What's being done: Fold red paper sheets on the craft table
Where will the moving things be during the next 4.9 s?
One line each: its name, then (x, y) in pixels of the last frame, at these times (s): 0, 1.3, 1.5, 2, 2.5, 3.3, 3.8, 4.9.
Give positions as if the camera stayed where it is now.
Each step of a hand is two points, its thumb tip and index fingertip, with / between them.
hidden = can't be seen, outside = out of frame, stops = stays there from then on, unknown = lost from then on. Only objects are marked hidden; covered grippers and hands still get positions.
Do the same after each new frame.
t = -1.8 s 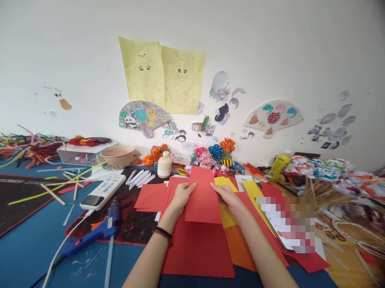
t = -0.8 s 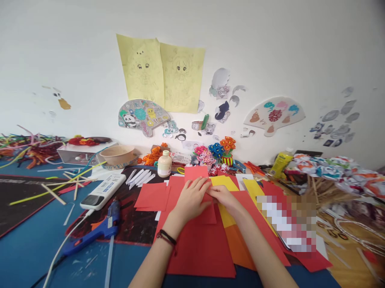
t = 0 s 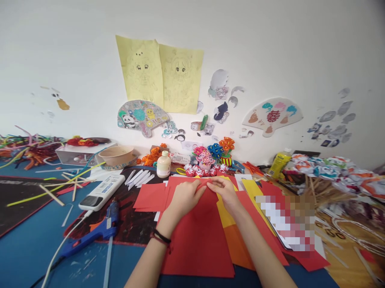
small red paper sheet: (204, 204) (214, 217) (215, 218) (216, 213) (220, 212) (215, 217) (220, 210) (195, 209)
left hand: (204, 187)/(200, 191) (206, 194)/(203, 202) (209, 195)/(205, 203) (209, 193)/(204, 199) (208, 190)/(207, 201) (206, 194)/(200, 200) (207, 197)/(199, 201) (196, 185)/(188, 194)
right hand: (207, 184)/(210, 180) (207, 193)/(209, 195) (208, 192)/(210, 196) (211, 187)/(214, 191) (214, 188)/(219, 196) (206, 189)/(211, 195) (212, 186)/(218, 192) (207, 198)/(210, 203)

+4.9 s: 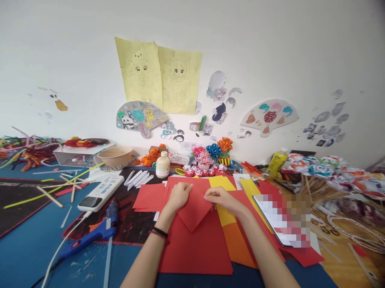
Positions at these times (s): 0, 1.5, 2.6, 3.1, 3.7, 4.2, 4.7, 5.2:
small red paper sheet: (194, 208) (193, 206) (206, 199) (203, 182) (215, 186) (207, 183) (207, 184) (206, 196)
left hand: (195, 185)/(187, 193) (188, 182)/(188, 191) (195, 184)/(193, 187) (194, 180)/(192, 187) (207, 185)/(207, 181) (195, 178)/(195, 184) (191, 183)/(186, 175) (198, 182)/(202, 177)
right hand: (205, 197)/(209, 202) (207, 200)/(209, 203) (212, 181)/(214, 190) (224, 187)/(208, 172) (221, 174)/(220, 166) (221, 176)/(217, 169) (220, 182)/(217, 178) (215, 191)/(212, 185)

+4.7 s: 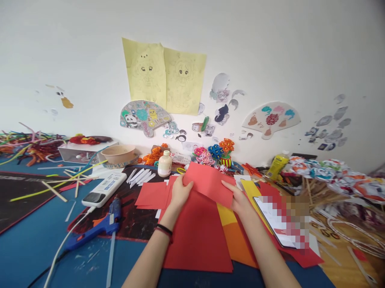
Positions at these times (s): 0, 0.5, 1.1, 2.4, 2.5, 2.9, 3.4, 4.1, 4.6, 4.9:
small red paper sheet: (209, 184) (208, 196) (206, 204) (203, 211) (202, 211) (205, 211) (204, 206) (198, 204) (197, 202) (195, 200)
left hand: (193, 182)/(189, 174) (201, 182)/(205, 177) (206, 184)/(205, 188) (207, 189)/(205, 192) (207, 189)/(205, 192) (207, 187)/(205, 191) (202, 186)/(200, 190) (191, 193)/(187, 196) (187, 188)/(188, 189) (184, 188)/(183, 179)
right hand: (222, 182)/(219, 178) (217, 191)/(213, 185) (219, 178)/(214, 177) (208, 189)/(206, 195) (208, 189)/(207, 196) (208, 188)/(206, 193) (209, 185)/(209, 193) (206, 193)/(204, 185) (208, 192)/(203, 186) (205, 196)/(202, 186)

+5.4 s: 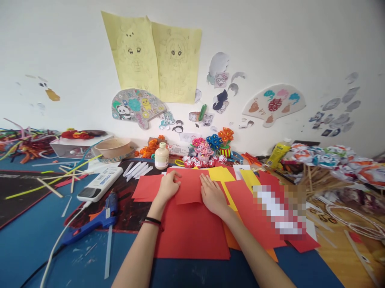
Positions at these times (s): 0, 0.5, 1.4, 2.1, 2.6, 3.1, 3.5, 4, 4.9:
small red paper sheet: (192, 190) (191, 186) (191, 186) (190, 186) (194, 182) (203, 190) (204, 189) (180, 177) (147, 188)
left hand: (177, 183)/(181, 177) (181, 181)/(178, 168) (176, 184)/(176, 171) (176, 190)/(174, 169) (183, 181)/(182, 173) (191, 189)/(191, 181) (195, 188)/(192, 179) (170, 175)/(169, 171) (172, 183)/(173, 178)
right hand: (203, 187)/(200, 177) (205, 185)/(204, 176) (203, 187)/(203, 176) (203, 191)/(204, 178) (215, 182)/(216, 173) (216, 180)/(214, 175) (217, 174)/(218, 173) (216, 174)/(215, 171) (208, 187)/(204, 180)

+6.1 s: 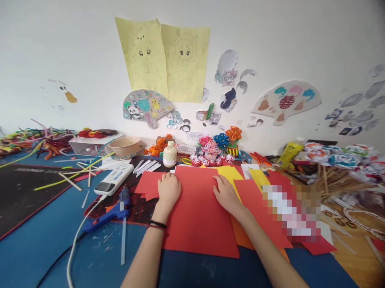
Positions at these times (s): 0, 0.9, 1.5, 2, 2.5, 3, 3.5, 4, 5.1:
large red paper sheet: (198, 210) (198, 210) (203, 212) (205, 211) (207, 211) (212, 205) (208, 204) (203, 211) (203, 205)
left hand: (178, 180)/(176, 179) (187, 186)/(189, 175) (232, 272)/(224, 226) (217, 245)/(213, 239) (210, 242)/(209, 240) (214, 214)/(209, 224) (184, 175)/(181, 166) (176, 170)/(174, 171) (184, 176)/(185, 178)
right hand: (216, 186)/(213, 177) (212, 187)/(212, 177) (213, 187)/(213, 176) (216, 182)/(215, 174) (222, 179)/(221, 173) (226, 173)/(220, 173) (228, 176)/(223, 176) unknown

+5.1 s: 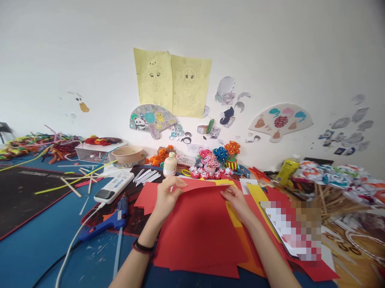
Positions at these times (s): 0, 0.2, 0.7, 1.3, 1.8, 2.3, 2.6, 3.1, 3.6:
large red paper sheet: (200, 214) (199, 214) (198, 219) (192, 182) (212, 198) (201, 201) (196, 203) (188, 208) (190, 205)
left hand: (184, 187)/(184, 189) (184, 187)/(186, 189) (176, 177)/(172, 185) (169, 176)/(162, 180) (176, 200)/(178, 189) (183, 212)/(182, 218) (173, 212)/(173, 219) (168, 196)/(162, 208) (213, 205)/(217, 203)
right hand: (221, 191)/(232, 195) (220, 191)/(228, 195) (221, 190)/(222, 182) (229, 188)/(233, 181) (240, 191)/(237, 186) (228, 212)/(211, 198) (219, 221)/(203, 207) (206, 229)/(196, 214) (218, 217)/(207, 215)

